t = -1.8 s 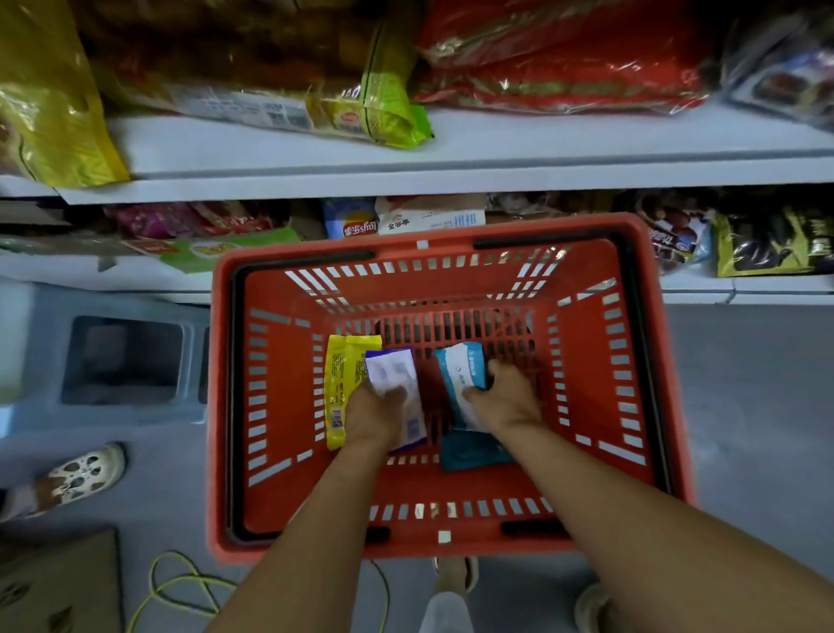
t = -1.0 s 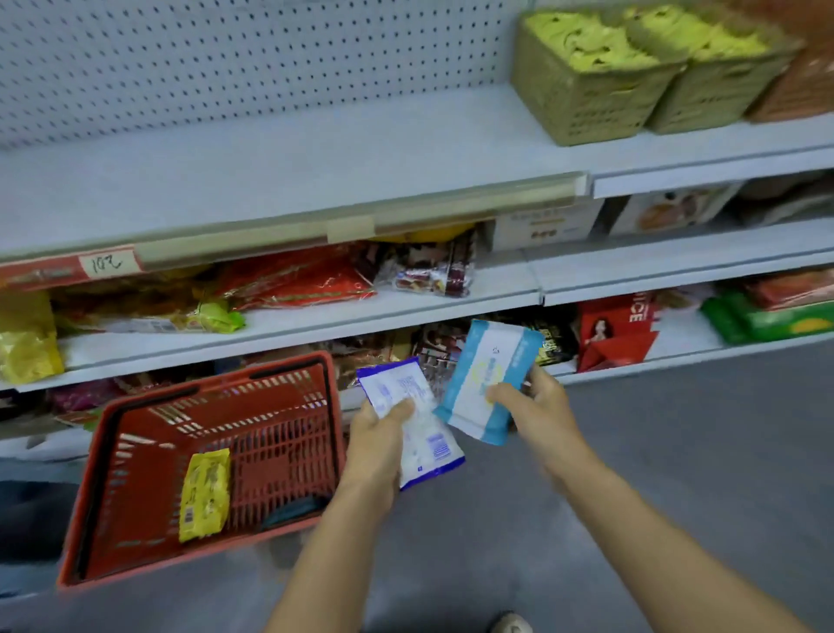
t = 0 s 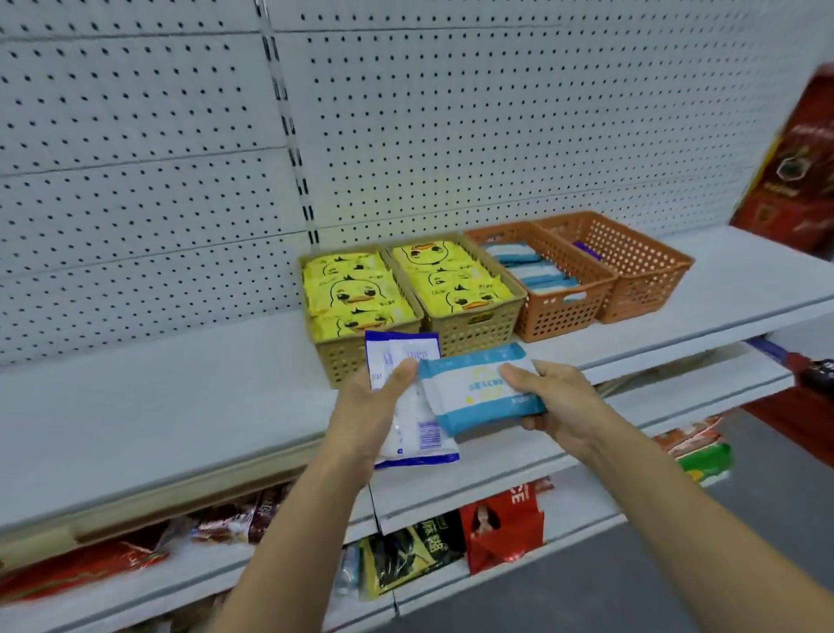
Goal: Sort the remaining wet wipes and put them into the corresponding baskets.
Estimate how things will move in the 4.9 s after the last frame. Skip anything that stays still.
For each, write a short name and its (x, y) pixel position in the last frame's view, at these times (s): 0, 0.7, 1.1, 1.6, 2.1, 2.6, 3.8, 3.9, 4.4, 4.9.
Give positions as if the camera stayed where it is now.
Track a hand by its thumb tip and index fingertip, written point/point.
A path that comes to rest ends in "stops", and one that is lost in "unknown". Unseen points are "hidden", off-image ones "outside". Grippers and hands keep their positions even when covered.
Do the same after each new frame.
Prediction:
purple and white alcohol wipes pack: (409, 399) (488, 267) (500, 256) (515, 236) (622, 205) (633, 257) (646, 272) (646, 272) hidden hidden
light blue and white wipes pack: (480, 388) (573, 242) (525, 268) (538, 263) stops
left hand: (413, 360)/(419, 364) (474, 244)/(477, 250) (476, 241)/(483, 245) (488, 230)/(500, 231) (595, 213)/(580, 218) (624, 265)/(598, 246) (576, 360)/(546, 340) (549, 418)/(514, 389) outside outside
right hand: (498, 370)/(495, 376) (586, 229)/(586, 230) (536, 252)/(540, 249) (534, 262)/(512, 230) (633, 201)/(626, 201) (637, 243)/(639, 240) (593, 354)/(581, 332) (567, 404)/(553, 379) outside outside

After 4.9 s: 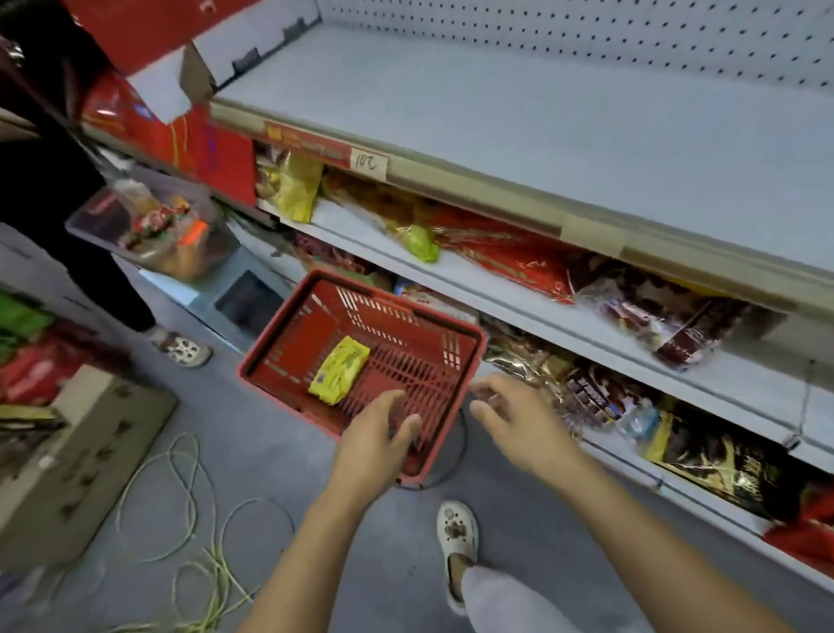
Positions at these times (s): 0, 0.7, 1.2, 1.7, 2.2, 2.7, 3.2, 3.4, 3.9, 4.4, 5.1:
light blue and white wipes pack: (423, 480) (363, 406) (368, 420) (379, 385) (497, 538) outside hidden hidden hidden outside outside
yellow duck wipes pack: (339, 369) (341, 359) (356, 377) (351, 368) (457, 469) outside outside outside outside outside outside
left hand: (416, 415)/(403, 390) (338, 370)/(330, 364) (364, 382)/(343, 366) (355, 367)/(351, 359) (485, 482)/(490, 468) outside outside unknown
right hand: (469, 405)/(462, 389) (378, 423)/(383, 420) (376, 429)/(383, 427) (400, 391)/(395, 401) (537, 501)/(507, 513) outside unknown

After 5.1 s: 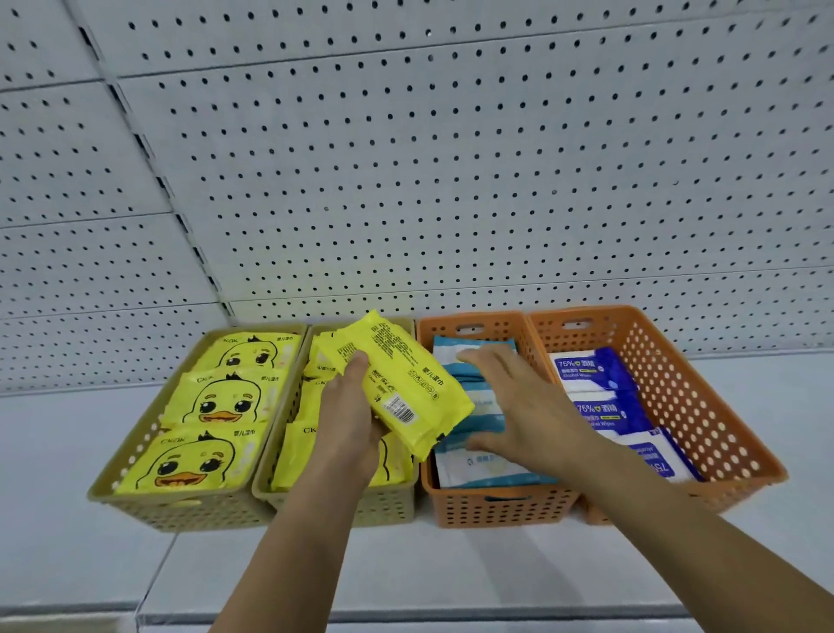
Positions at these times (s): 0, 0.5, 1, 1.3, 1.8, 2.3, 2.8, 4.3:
purple and white alcohol wipes pack: (652, 457) (652, 457) (652, 457) (652, 457) (652, 457) (652, 457) (635, 462) (621, 460)
yellow duck wipes pack: (397, 382) (386, 361) (397, 292) (371, 334) (360, 346) stops
left hand: (366, 352)/(390, 353) (292, 331)/(322, 352) (217, 315)/(234, 318) (350, 333)/(348, 312) (404, 370)/(385, 326) (480, 419)/(476, 361) (522, 470)/(516, 402) (530, 446)/(512, 390)
right hand: (463, 434)/(454, 356) (439, 328)/(423, 364) (435, 286)/(422, 298) (387, 321)/(387, 333) (452, 397)/(453, 360) (506, 384)/(503, 349) (626, 483)/(617, 442) (495, 372)/(472, 356)

